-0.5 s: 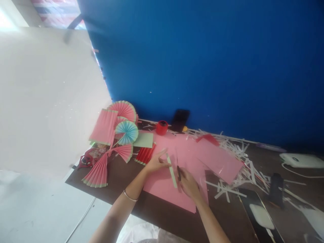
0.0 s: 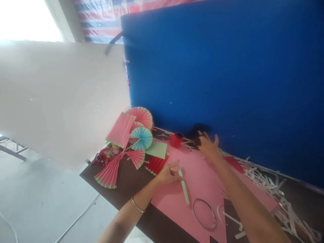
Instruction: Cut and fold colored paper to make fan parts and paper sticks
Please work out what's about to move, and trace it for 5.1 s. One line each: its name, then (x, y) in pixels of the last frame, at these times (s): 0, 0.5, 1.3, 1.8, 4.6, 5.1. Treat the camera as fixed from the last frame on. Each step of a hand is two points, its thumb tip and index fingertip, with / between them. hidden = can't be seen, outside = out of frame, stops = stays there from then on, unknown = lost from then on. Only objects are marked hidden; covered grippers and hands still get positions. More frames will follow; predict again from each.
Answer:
black-handled scissors: hidden hidden (219, 199) (220, 202) (212, 202) (202, 196)
light green paper strip: (184, 186) (182, 173) (181, 173) (185, 184) stops
left hand: (184, 180)/(177, 159) (182, 171)/(172, 155) (176, 164)/(173, 167) (179, 198)/(194, 200) unknown

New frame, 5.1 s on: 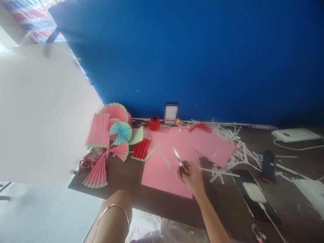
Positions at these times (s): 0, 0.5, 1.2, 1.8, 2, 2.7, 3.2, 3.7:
black-handled scissors: (181, 162) (167, 159) (182, 160) (187, 162) (189, 165) (182, 171) (179, 172) (176, 171)
light green paper strip: (165, 158) (165, 158) (167, 152) (163, 149) (164, 148) (164, 149) (166, 150) (169, 153)
right hand: (179, 166)/(182, 163) (171, 165)/(172, 160) (177, 162)/(181, 159) (180, 162)/(183, 163) (183, 165)/(184, 171) (177, 175)/(183, 180) (174, 176)/(179, 180) (171, 173)/(175, 181)

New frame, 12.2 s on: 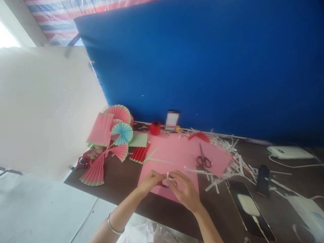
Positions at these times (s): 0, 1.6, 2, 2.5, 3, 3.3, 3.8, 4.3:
thin roll of double-sided tape: (170, 183) (178, 195) (165, 172) (167, 168) (184, 169) (190, 175) (195, 183) (197, 189)
light green paper strip: (161, 161) (161, 161) (161, 161) (161, 161) (161, 161) (161, 161) (161, 161) (162, 152)
narrow light green paper strip: (149, 157) (149, 157) (149, 157) (149, 157) (154, 155) (157, 154) (156, 152) (152, 169)
right hand: (169, 180)/(167, 177) (183, 186)/(182, 187) (166, 163)/(167, 167) (170, 158)/(171, 162) (187, 158)/(187, 161) (196, 164)/(195, 166) (200, 173)/(200, 175) (203, 179)/(202, 180)

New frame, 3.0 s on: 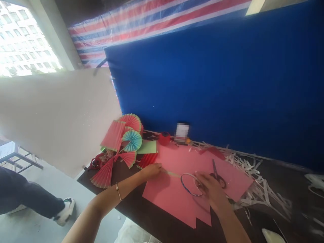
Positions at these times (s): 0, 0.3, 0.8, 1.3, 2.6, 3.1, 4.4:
thin roll of double-sided tape: (192, 185) (199, 193) (205, 203) (206, 210) hidden hidden hidden
light green paper strip: (171, 173) (171, 173) (171, 173) (170, 162) (174, 176) (171, 180) (175, 175)
narrow light green paper strip: (160, 165) (164, 165) (162, 162) (156, 178) stops
left hand: (160, 175)/(162, 174) (158, 166)/(161, 165) (163, 172)/(163, 171) (166, 163)/(164, 163) (164, 180)/(174, 180) (166, 184)/(174, 181) (168, 187)/(176, 182)
right hand: (195, 173)/(195, 176) (205, 180)/(205, 183) (210, 191)/(210, 194) (213, 199)/(213, 201) (171, 178)/(172, 184) stops

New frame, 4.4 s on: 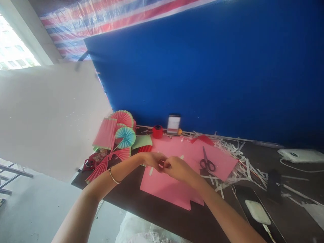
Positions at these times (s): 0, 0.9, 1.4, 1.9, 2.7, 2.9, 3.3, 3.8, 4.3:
thin roll of double-sided tape: hidden (184, 179) (184, 181) (184, 185) (172, 184) (175, 177) (172, 174) hidden hidden
light green paper strip: (164, 164) (165, 166) (162, 168) (163, 168) (165, 165) (165, 161) (163, 159) (160, 157) (159, 153)
left hand: (163, 177)/(171, 171) (161, 176)/(170, 170) (158, 180)/(177, 167) (157, 183)/(177, 170) (166, 159)/(172, 160) (162, 154)/(168, 156) (158, 149)/(163, 153) (155, 146)/(161, 151) (153, 146)/(159, 146)
right hand: (164, 168)/(167, 175) (165, 167)/(165, 170) (163, 171)/(164, 174) (162, 174)/(166, 176) (164, 163)/(162, 164) (167, 164)/(166, 159) (172, 169)/(166, 165) (179, 173)/(166, 163) (177, 171)/(164, 161)

